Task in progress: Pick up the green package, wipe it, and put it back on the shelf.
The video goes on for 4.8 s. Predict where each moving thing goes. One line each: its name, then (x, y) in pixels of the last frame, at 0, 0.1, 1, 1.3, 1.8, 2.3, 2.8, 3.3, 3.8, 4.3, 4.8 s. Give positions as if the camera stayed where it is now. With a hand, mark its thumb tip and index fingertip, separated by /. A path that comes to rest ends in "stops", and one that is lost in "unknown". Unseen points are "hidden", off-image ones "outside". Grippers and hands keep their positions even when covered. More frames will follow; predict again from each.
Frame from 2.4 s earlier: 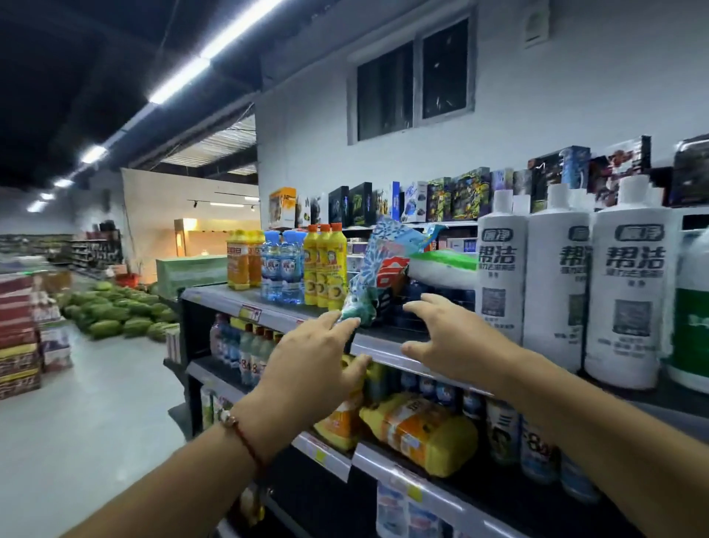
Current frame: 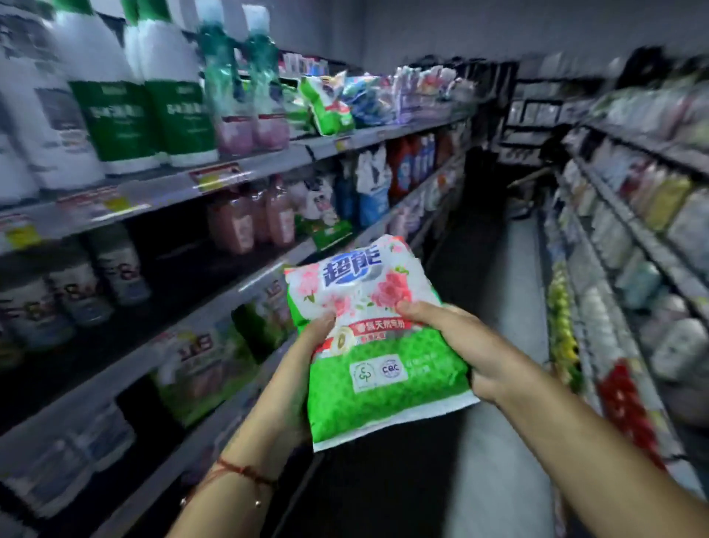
green and white floral detergent bag: (377, 342) (431, 352) (462, 271) (461, 240) (449, 183) (397, 125) (329, 87) (315, 105) stops
right hand: (392, 314)/(378, 316) (444, 325)/(437, 319) (492, 245)/(467, 259) (477, 247)/(450, 246) (459, 176)/(452, 176) (405, 119)/(400, 123) (335, 88)/(335, 94) (320, 111)/(319, 112) (342, 118)/(319, 86) (222, 145)/(149, 94) outside

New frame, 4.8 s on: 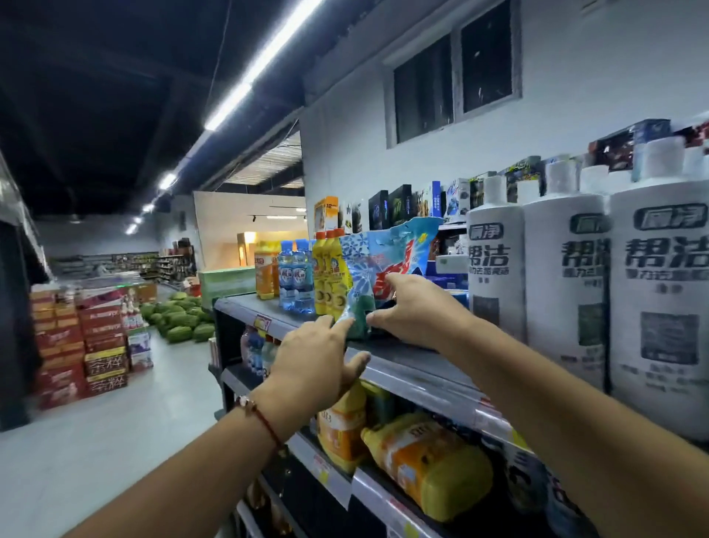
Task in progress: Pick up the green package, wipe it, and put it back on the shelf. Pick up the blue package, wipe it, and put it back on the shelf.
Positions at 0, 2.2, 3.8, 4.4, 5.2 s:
blue laundry powder bag: (384, 270) outside hidden hidden hidden
right hand: (366, 314)/(380, 287) outside unknown

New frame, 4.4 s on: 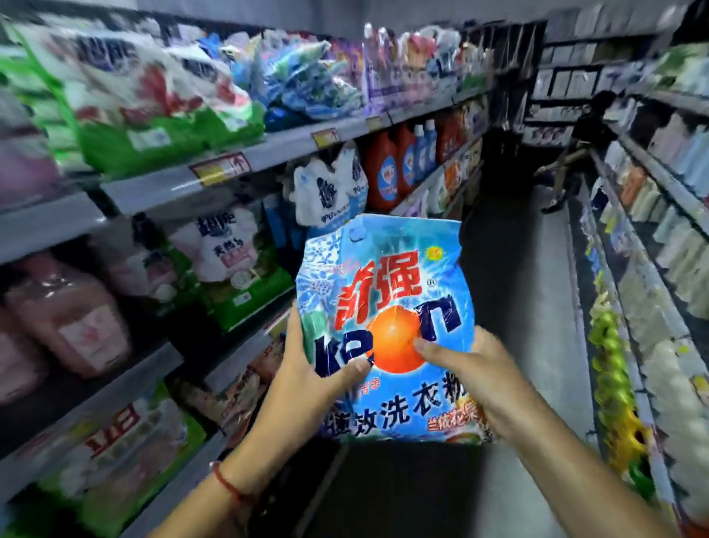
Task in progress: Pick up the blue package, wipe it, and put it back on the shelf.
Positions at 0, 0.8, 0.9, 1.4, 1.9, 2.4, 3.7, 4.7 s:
blue laundry powder bag: (388, 331) (330, 77) (326, 67) (301, 64) (302, 65) (312, 60) hidden hidden
left hand: (372, 362)/(326, 288) (332, 121)/(247, 54) (326, 111)/(248, 42) (306, 86)/(252, 44) (296, 92)/(247, 58) (278, 101)/(236, 92) unknown
right hand: (415, 343)/(416, 325) (342, 95)/(341, 90) (341, 83)/(339, 82) (306, 68)/(302, 72) (303, 72)/(303, 70) (295, 89)/(274, 57) unknown

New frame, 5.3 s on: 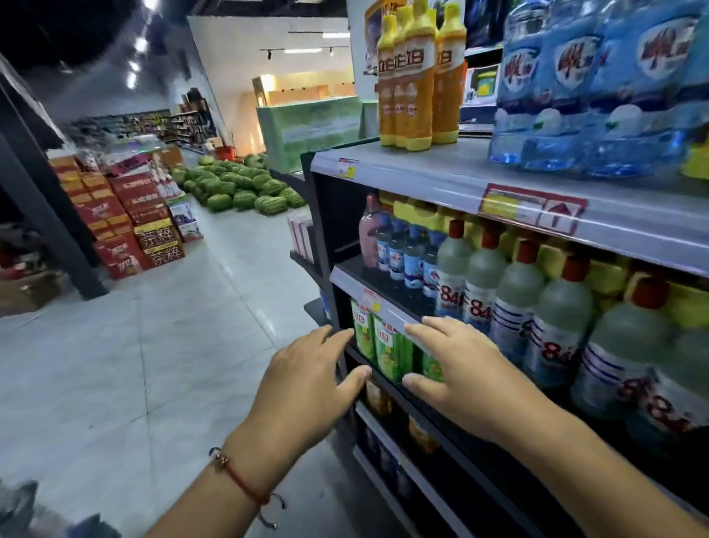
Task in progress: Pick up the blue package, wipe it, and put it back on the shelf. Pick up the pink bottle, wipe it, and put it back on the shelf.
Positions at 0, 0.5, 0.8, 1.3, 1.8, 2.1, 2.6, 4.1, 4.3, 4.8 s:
pink bottle with pink cap: (370, 233) (370, 233) (370, 233) (372, 225) (355, 237) (318, 240) (313, 309) hidden hidden hidden
left hand: (369, 358)/(354, 314) (337, 281)/(336, 259) (330, 266)/(328, 262) (358, 236)/(359, 227) (347, 245)/(346, 236) (294, 233)/(309, 233) (307, 286)/(328, 301) unknown
right hand: (398, 369)/(400, 312) (338, 287)/(350, 258) (331, 265)/(348, 259) (337, 257)/(356, 238) (341, 268)/(356, 255) (315, 233)/(328, 239) (303, 296)/(314, 295) unknown

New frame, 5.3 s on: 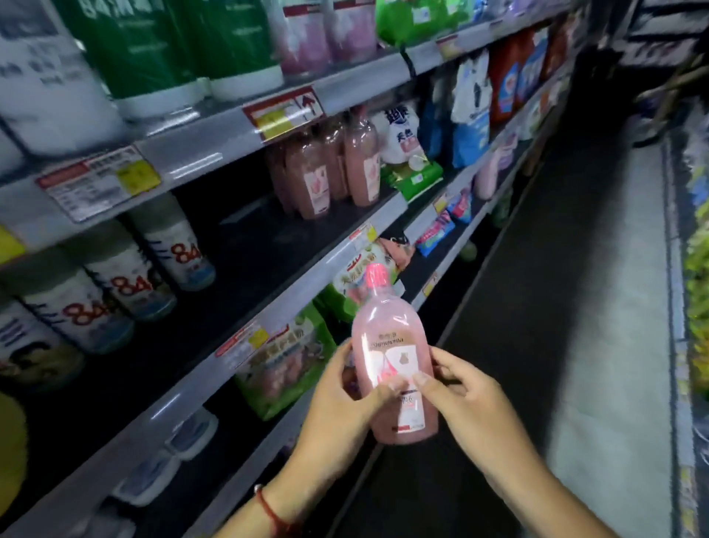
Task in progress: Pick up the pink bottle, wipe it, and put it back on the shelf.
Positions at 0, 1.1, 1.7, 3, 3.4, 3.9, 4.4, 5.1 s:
pink bottle with pink cap: (393, 357) (326, 178) stops
left hand: (406, 385)/(381, 343) (347, 196)/(300, 173) (355, 220)/(315, 220) unknown
right hand: (413, 373)/(411, 347) (345, 206)/(338, 184) (373, 235)/(347, 205) unknown

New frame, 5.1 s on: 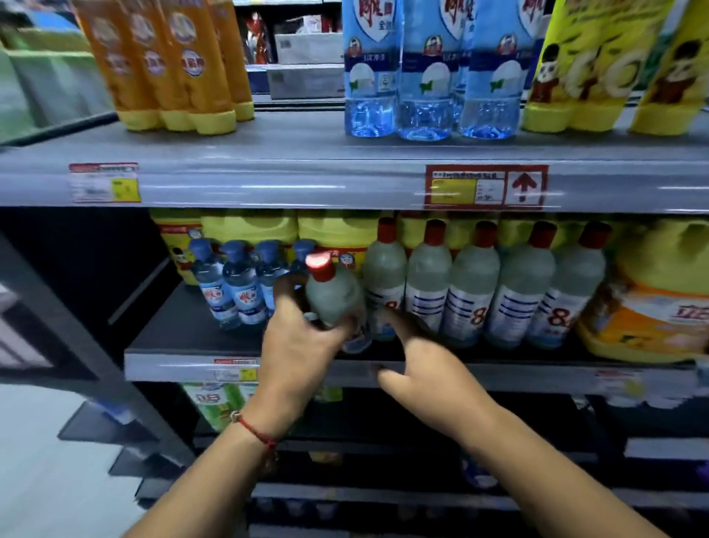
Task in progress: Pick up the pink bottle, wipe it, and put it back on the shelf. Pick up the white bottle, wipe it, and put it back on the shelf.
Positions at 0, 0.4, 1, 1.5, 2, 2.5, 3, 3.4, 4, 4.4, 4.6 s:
white 84 disinfectant bottle with red cap: (338, 303) (335, 373) (409, 494) outside outside outside outside outside outside outside outside
left hand: (357, 317)/(315, 287) (341, 349)/(321, 331) (368, 398)/(432, 440) (648, 509)/outside outside outside outside outside outside outside outside
right hand: (369, 364)/(377, 294) (326, 449)/(337, 378) outside/(426, 456) outside outside outside outside outside outside outside outside

